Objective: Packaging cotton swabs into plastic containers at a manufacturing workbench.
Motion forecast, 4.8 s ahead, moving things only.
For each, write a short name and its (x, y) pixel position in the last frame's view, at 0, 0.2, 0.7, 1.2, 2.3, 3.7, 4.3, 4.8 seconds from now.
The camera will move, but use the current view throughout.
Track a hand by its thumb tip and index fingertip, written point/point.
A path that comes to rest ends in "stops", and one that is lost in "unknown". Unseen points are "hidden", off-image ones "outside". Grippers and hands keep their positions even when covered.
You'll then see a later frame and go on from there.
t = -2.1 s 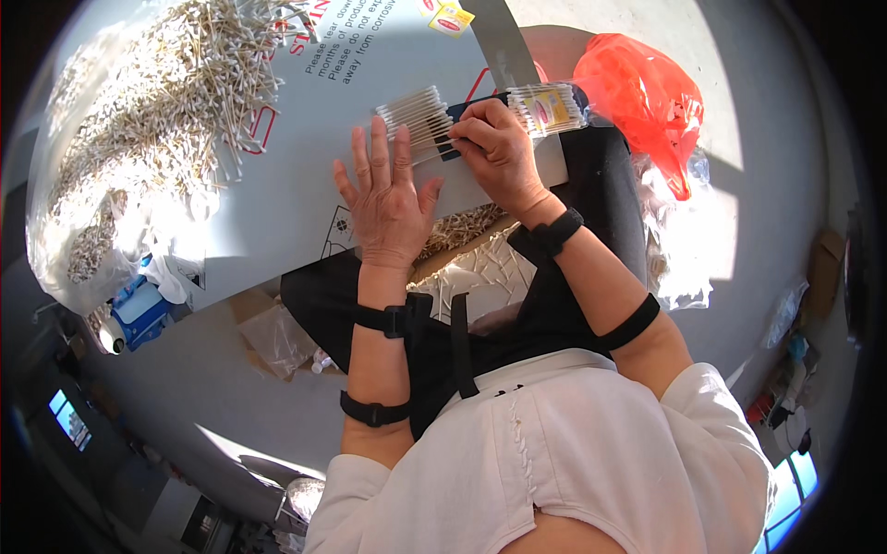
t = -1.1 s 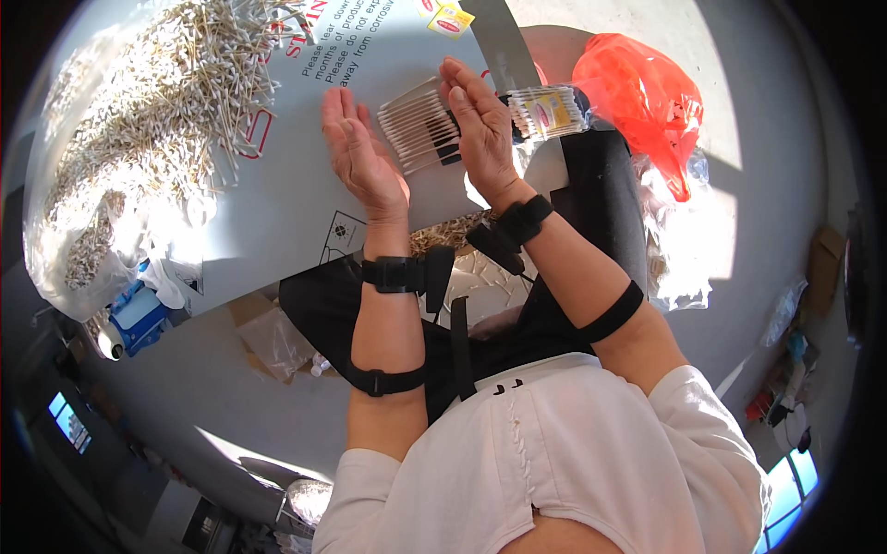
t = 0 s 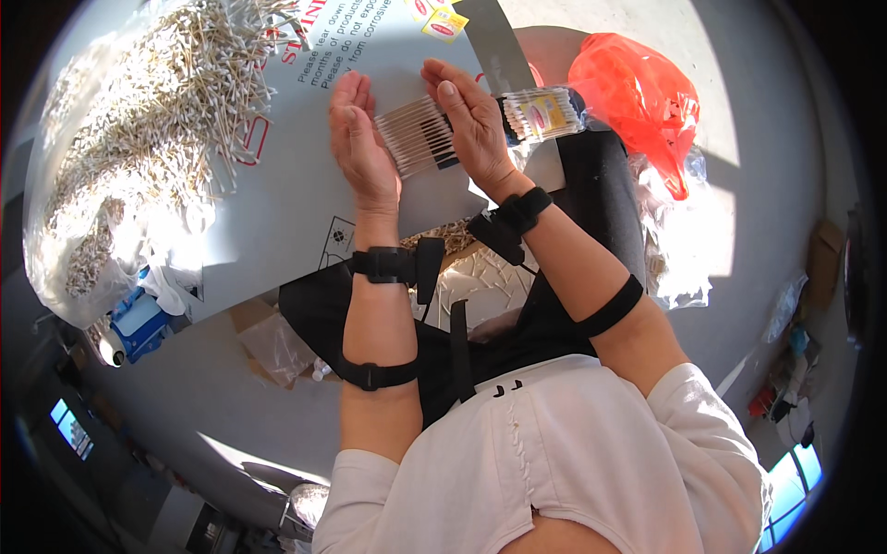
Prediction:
left hand: (345, 101)/(353, 73) (351, 102)/(354, 72) (461, 172)/(409, 115) (456, 183)/(406, 125) (410, 134)/(356, 97) (464, 175)/(408, 111) stops
right hand: (437, 83)/(426, 64) (437, 89)/(431, 66) (462, 107)/(452, 89) (456, 145)/(457, 142) (447, 93)/(430, 71) (461, 157)/(458, 154) (456, 142)/(454, 140) (451, 130)/(448, 126)

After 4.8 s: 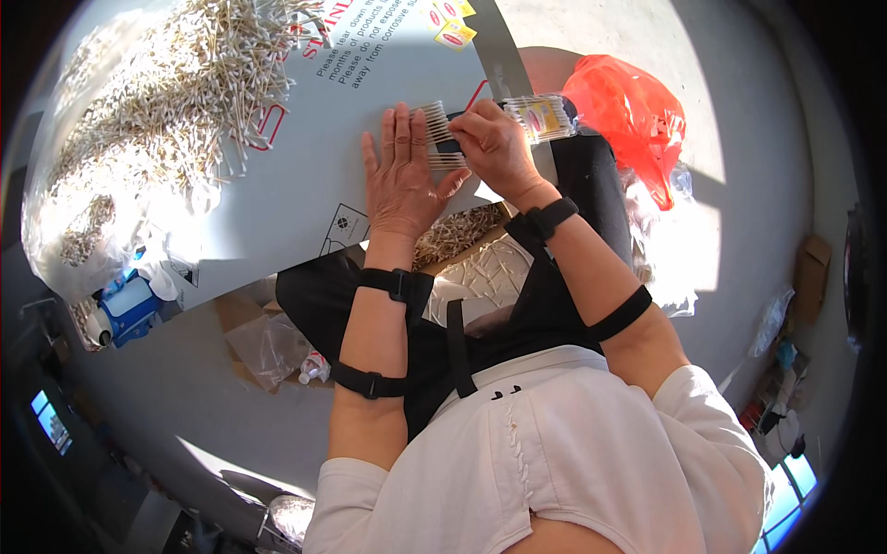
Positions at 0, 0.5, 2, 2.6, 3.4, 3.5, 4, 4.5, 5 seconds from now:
row of cotton swabs: (428, 138) (430, 138) (428, 148) (429, 135) (429, 134) (431, 132) (450, 127) (487, 121) (502, 125)
right hand: (456, 132)/(454, 127) (454, 130)/(451, 125) (438, 95)/(432, 78) (466, 144)/(453, 109) (441, 115)/(430, 90) (443, 112)/(431, 87) (528, 117)/(526, 80) (521, 119)/(514, 87) (550, 93)/(539, 83)

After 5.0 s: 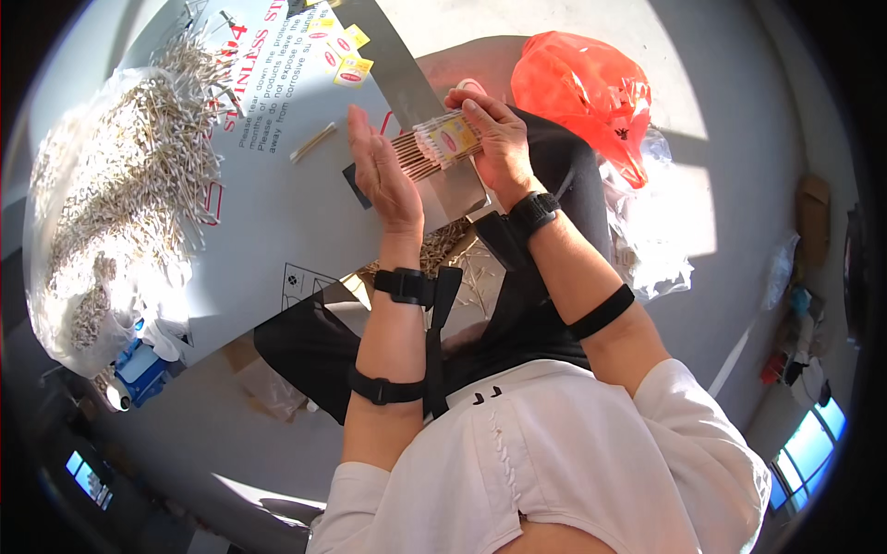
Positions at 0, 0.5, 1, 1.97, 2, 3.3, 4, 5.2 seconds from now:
row of cotton swabs: (420, 151) (444, 142) hidden hidden hidden hidden hidden hidden
small bunch of cotton swabs: (313, 143) (313, 143) (315, 141) (312, 200) (315, 197) (320, 195) (320, 195) (318, 206)
single cotton swab: hidden hidden hidden hidden hidden (261, 148) (355, 269) hidden
left hand: (376, 135)/(355, 109) (398, 129)/(374, 106) (207, 196)/(203, 170) (263, 137)/(258, 128) (265, 139)/(260, 129) (242, 123)/(239, 123) (349, 276)/(343, 273) (271, 173)/(264, 173)
right hand: (468, 100)/(456, 91) (479, 100)/(468, 91) (355, 157)/(344, 131) (331, 196)/(328, 189) (331, 196)/(328, 187) (335, 149)/(343, 146) (400, 269)/(404, 260) (357, 197)/(357, 189)

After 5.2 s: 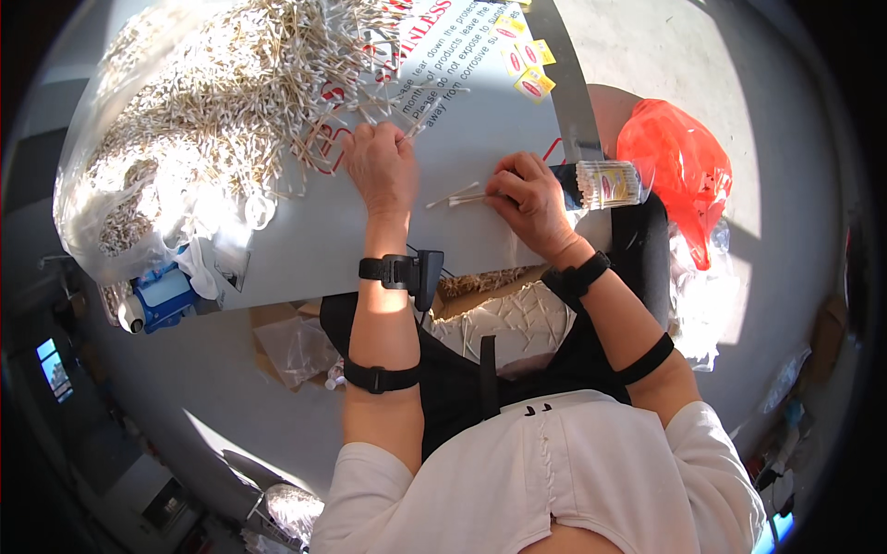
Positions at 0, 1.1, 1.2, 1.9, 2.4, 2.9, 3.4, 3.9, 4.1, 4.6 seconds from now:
row of cotton swabs: hidden hidden hidden (459, 152) (446, 150) (465, 139) (475, 190) (484, 189) (491, 192) (492, 192)
single cotton swab: hidden (473, 111) (482, 97) (450, 120) (452, 118) hidden hidden hidden hidden hidden
left hand: (405, 143)/(397, 140) (405, 139)/(403, 138) (403, 112)/(401, 113) (450, 179)/(438, 156) (451, 199)/(448, 193) (455, 148)/(454, 131) (453, 188)/(424, 155) (444, 174)/(427, 142) (428, 173)/(412, 141) (470, 183)/(466, 164)
right hand: (494, 202)/(500, 194) (501, 107)/(500, 108) (506, 100)/(508, 100) (477, 149)/(463, 135) (472, 144)/(473, 139) (509, 148)/(507, 135) (511, 171)/(506, 143) (525, 155)/(512, 130) (531, 146)/(520, 123) (534, 153)/(520, 130)

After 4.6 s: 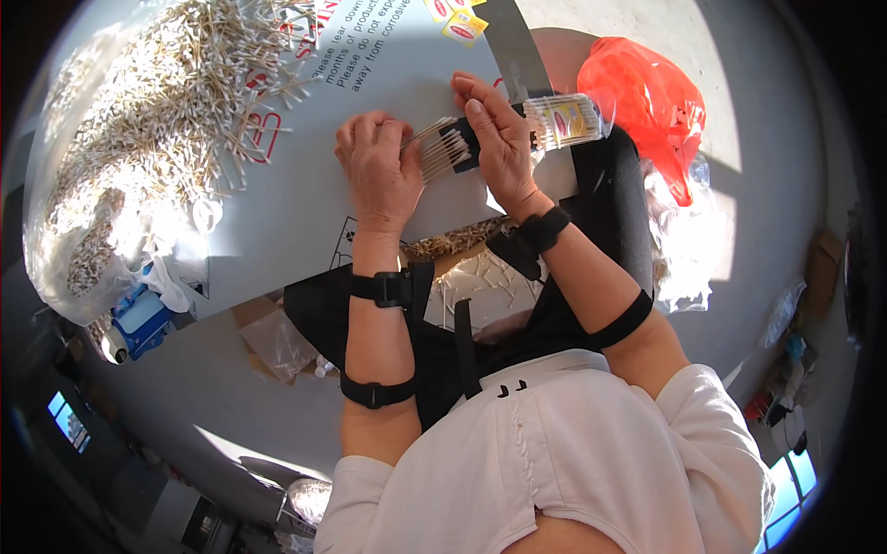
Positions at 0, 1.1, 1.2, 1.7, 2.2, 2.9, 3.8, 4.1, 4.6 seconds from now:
few cotton swabs: hidden hidden hidden hidden hidden hidden hidden (281, 124) (347, 115)
left hand: (411, 144)/(403, 124) (463, 183)/(428, 123) (452, 179)/(423, 131) (430, 171)/(428, 163) (416, 137)/(406, 119) (399, 131)/(371, 102) (296, 95)/(297, 105) (299, 141)/(290, 154) (327, 148)/(321, 148)
right hand: (472, 99)/(454, 78) (481, 113)/(464, 94) (483, 112)/(466, 93) (482, 112)/(467, 96) (482, 111)/(466, 94) (469, 100)/(451, 80) (483, 106)/(467, 88) (479, 104)/(466, 90) unknown

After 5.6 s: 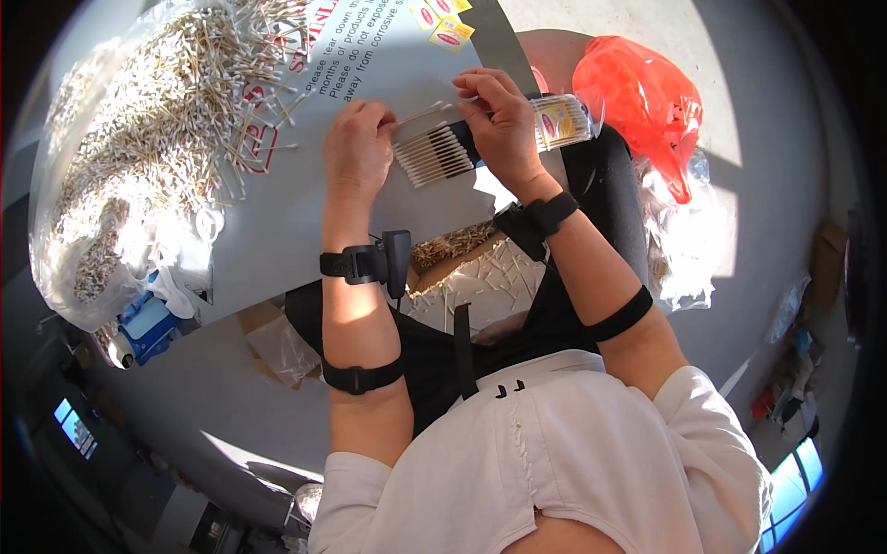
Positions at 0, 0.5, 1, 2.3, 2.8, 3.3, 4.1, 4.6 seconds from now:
left hand: (390, 123)/(387, 121) (382, 123)/(383, 118) (380, 119)/(372, 94) (481, 188)/(422, 126) stops
right hand: (462, 100)/(454, 83) (438, 110)/(438, 110) (456, 103)/(440, 79) (480, 164)/(479, 161) (478, 157)/(476, 152) (471, 142)/(468, 138) (469, 138)/(466, 136) (466, 125)/(461, 116)

